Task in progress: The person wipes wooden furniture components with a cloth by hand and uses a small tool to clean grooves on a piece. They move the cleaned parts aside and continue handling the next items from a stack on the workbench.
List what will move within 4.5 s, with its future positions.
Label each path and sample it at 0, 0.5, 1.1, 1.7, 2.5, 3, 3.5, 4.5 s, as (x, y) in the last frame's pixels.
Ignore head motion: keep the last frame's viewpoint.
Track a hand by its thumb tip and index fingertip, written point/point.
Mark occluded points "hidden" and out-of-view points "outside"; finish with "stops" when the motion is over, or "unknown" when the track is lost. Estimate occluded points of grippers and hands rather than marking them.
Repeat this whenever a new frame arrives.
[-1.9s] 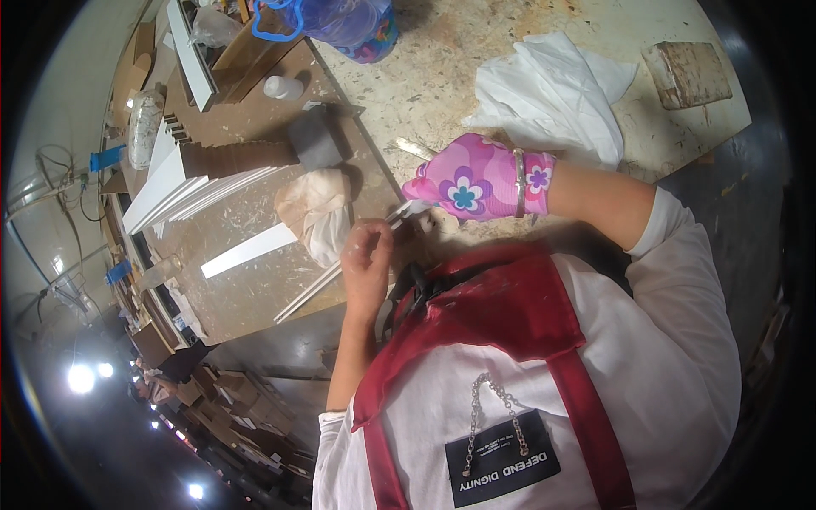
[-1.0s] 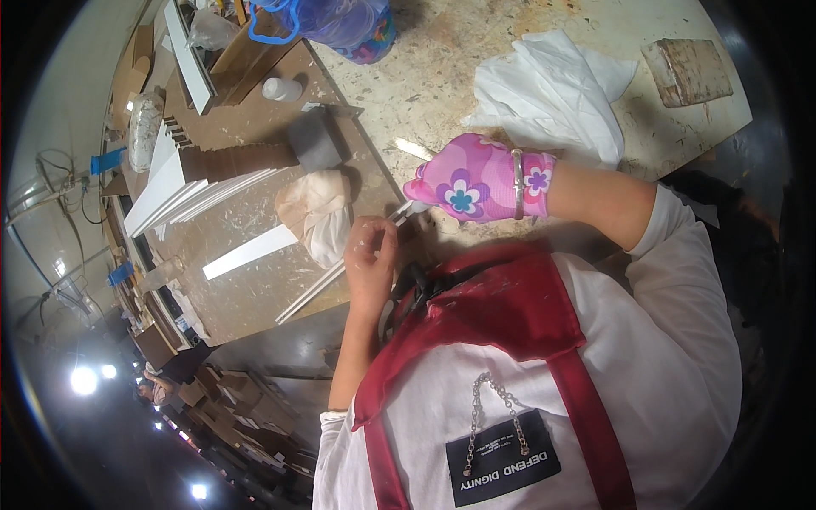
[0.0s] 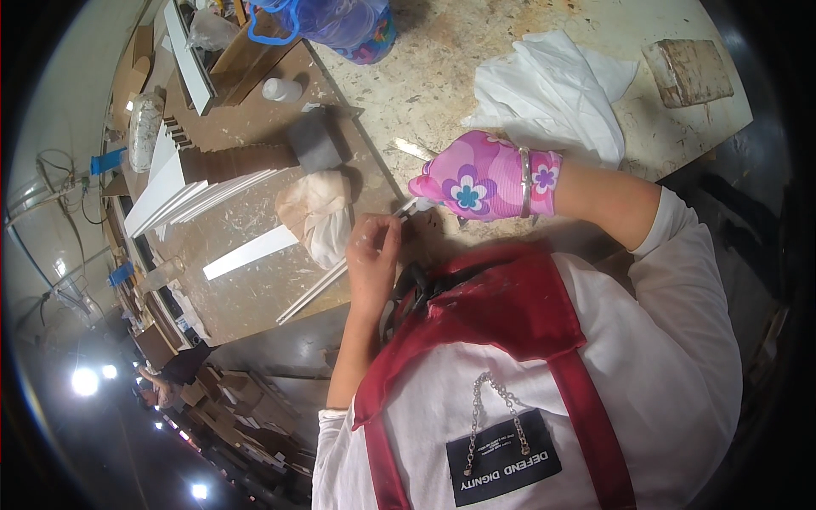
small translucent glue bottle: (425, 203) (430, 200) (430, 199) (434, 195) (439, 189) (437, 192) (440, 190) (444, 173)
right hand: (447, 194)/(439, 190) (445, 191)/(440, 187) (442, 188)/(442, 185) (451, 184)/(441, 183) (443, 180)/(444, 181) (449, 181)/(446, 179) (461, 180)/(441, 178) (468, 167)/(439, 159)

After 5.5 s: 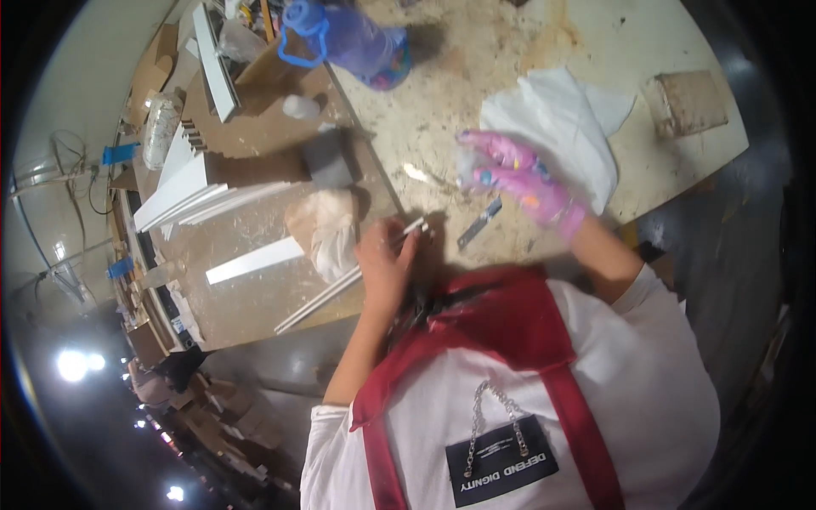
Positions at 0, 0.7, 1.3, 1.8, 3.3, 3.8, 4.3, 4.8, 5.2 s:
small translucent glue bottle: (469, 166) outside hidden hidden hidden hidden hidden hidden hidden
left hand: (410, 234)/(396, 230) (423, 239)/(403, 230) (426, 241)/(403, 223) (420, 233)/(395, 214) (403, 253)/(400, 230) (406, 257)/(414, 227) (414, 254)/(414, 229) (399, 255)/(386, 229) (381, 249)/(375, 226)
right hand: (478, 174)/(461, 139) outside outside (434, 221)/(423, 184) (426, 216)/(413, 187) (428, 217)/(412, 188) (430, 199)/(422, 178) (427, 219)/(412, 181) (414, 206)/(407, 183)

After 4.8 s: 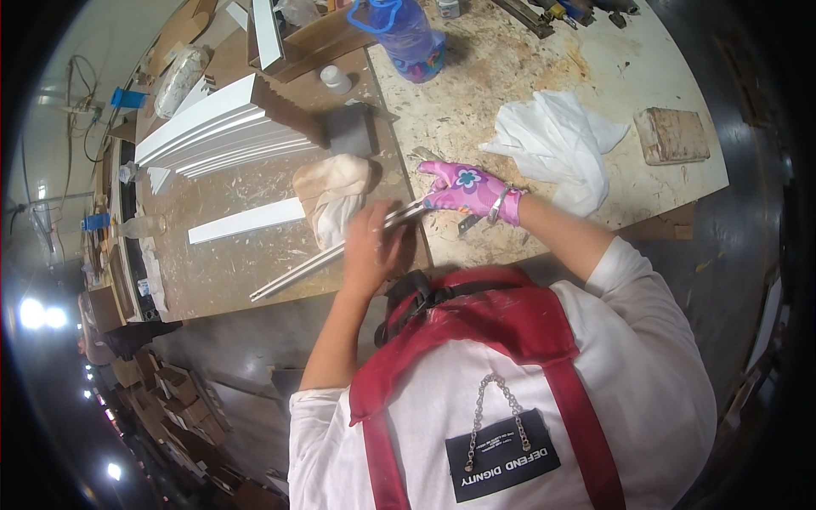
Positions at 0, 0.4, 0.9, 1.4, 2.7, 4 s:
white grooved wooden slat: (344, 249) (342, 245) (348, 248) (359, 254) (335, 277) (352, 291)
left hand: (399, 234)/(395, 203) (383, 224)/(382, 200) (386, 228)/(384, 205) (390, 235)/(390, 216) (373, 271)/(380, 234) (394, 274)/(404, 243)
right hand: (433, 203)/(423, 168) (427, 183)/(419, 167) (446, 195)/(423, 162) (453, 213)/(426, 169) (472, 303)/(419, 180) (477, 304)/(434, 236)

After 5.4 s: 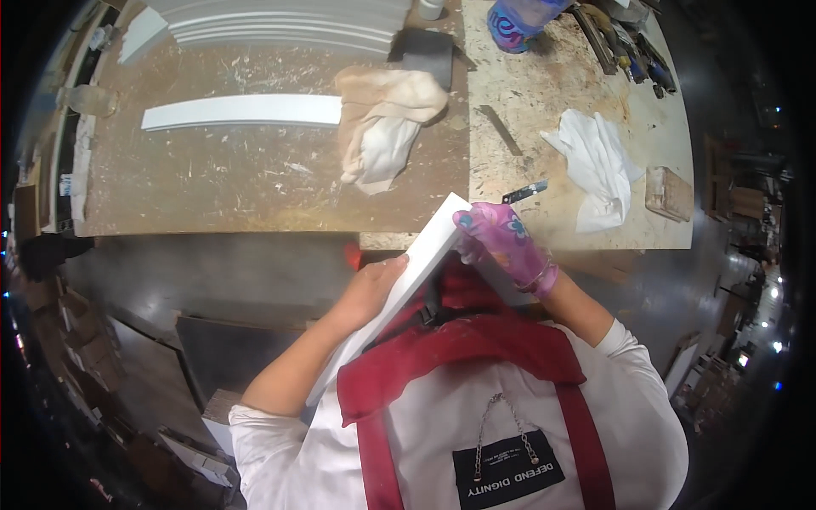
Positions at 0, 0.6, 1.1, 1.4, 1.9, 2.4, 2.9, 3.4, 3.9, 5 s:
white grooved wooden slat: (386, 293) (381, 301) (379, 312) (372, 313) (290, 321) (292, 319) (324, 306) (330, 306) (330, 308) (295, 190)
left hand: (405, 258)/(405, 280) (395, 253)/(403, 291) (389, 265)/(397, 301) (384, 269)/(389, 303) (320, 310)/(298, 311) (313, 308)/(294, 309) (329, 263)/(352, 282) (339, 259)/(345, 292) (338, 267)/(338, 301) (334, 207)/(331, 189)
right hand: (458, 212)/(460, 232) (434, 206)/(448, 247) (420, 217)/(436, 257) (416, 224)/(426, 263) (379, 286)/(364, 285) (369, 277)/(358, 278) (362, 194)/(363, 163) (359, 178)/(339, 155) (356, 190)/(334, 166) (545, 207)/(544, 191)

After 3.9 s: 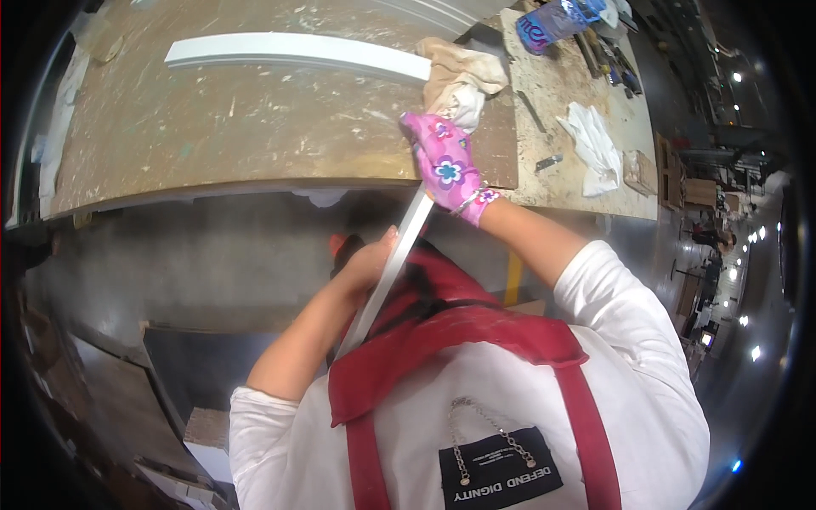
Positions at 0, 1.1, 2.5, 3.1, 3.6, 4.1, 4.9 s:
white grooved wooden slat: (391, 268) (372, 137) (385, 139) (398, 145) (416, 148) (418, 145) (421, 141)
utility knife blade with dark grip: (548, 162) (536, 163) (533, 173) (537, 167) (512, 180) (510, 171) (500, 168)
left hand: (395, 226)/(397, 261) (405, 160)/(405, 141) (455, 148)/(436, 141) (462, 161)/(453, 141) (461, 175)/(484, 148) (477, 177)/(501, 149) (470, 178)/(491, 153)
right hand: (424, 146)/(407, 121) (561, 175)/(559, 162) (548, 178)/(550, 168) (544, 182)/(543, 179) (514, 197)/(514, 196) (511, 186)/(512, 178) (500, 182)/(505, 177)

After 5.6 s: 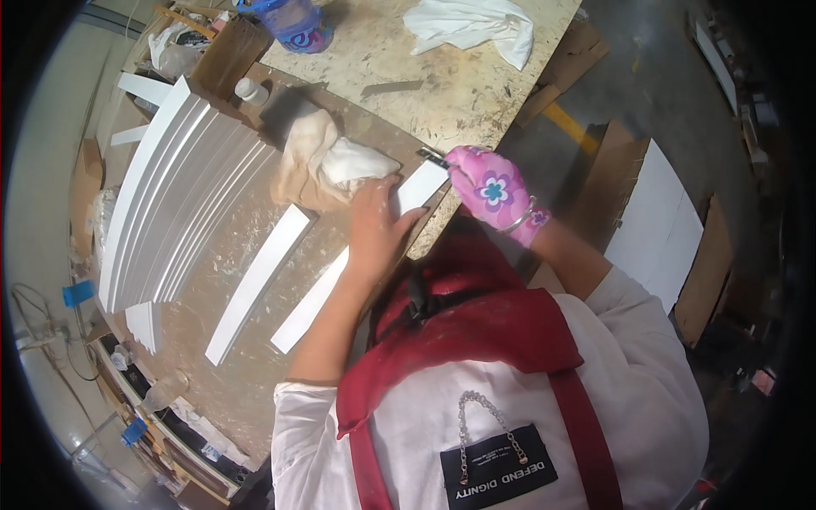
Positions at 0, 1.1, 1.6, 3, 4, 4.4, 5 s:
utility knife blade with dark grip: (433, 157) (427, 162) hidden hidden (437, 140) stops
right hand: (454, 170)/(453, 162) (444, 177)/(435, 158) (431, 167)/(427, 161) (432, 164)/(439, 172) (448, 152)/(441, 142) (440, 153)/(444, 162) (443, 150)/(443, 159)

